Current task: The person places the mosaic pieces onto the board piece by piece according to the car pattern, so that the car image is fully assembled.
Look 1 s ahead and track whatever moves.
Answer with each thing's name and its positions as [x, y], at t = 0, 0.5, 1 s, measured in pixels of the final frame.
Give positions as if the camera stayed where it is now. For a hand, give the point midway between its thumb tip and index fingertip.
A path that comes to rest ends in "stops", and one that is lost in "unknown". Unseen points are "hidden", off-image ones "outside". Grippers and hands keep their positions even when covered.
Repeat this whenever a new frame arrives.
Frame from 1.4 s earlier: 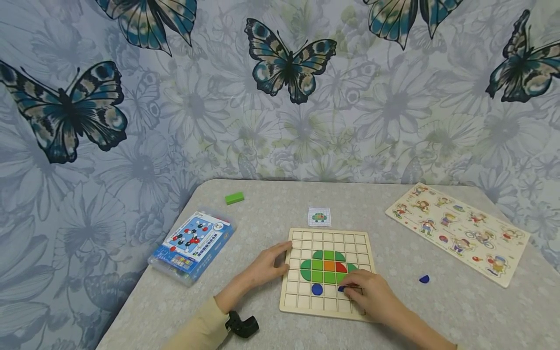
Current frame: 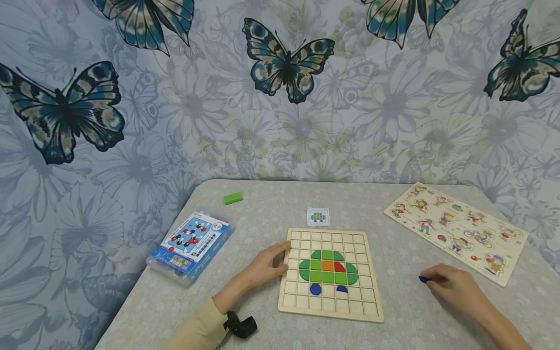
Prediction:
blue semicircle mosaic piece: [423, 279] [392, 274] [343, 292]
right hand: [415, 279] [381, 276] [331, 293]

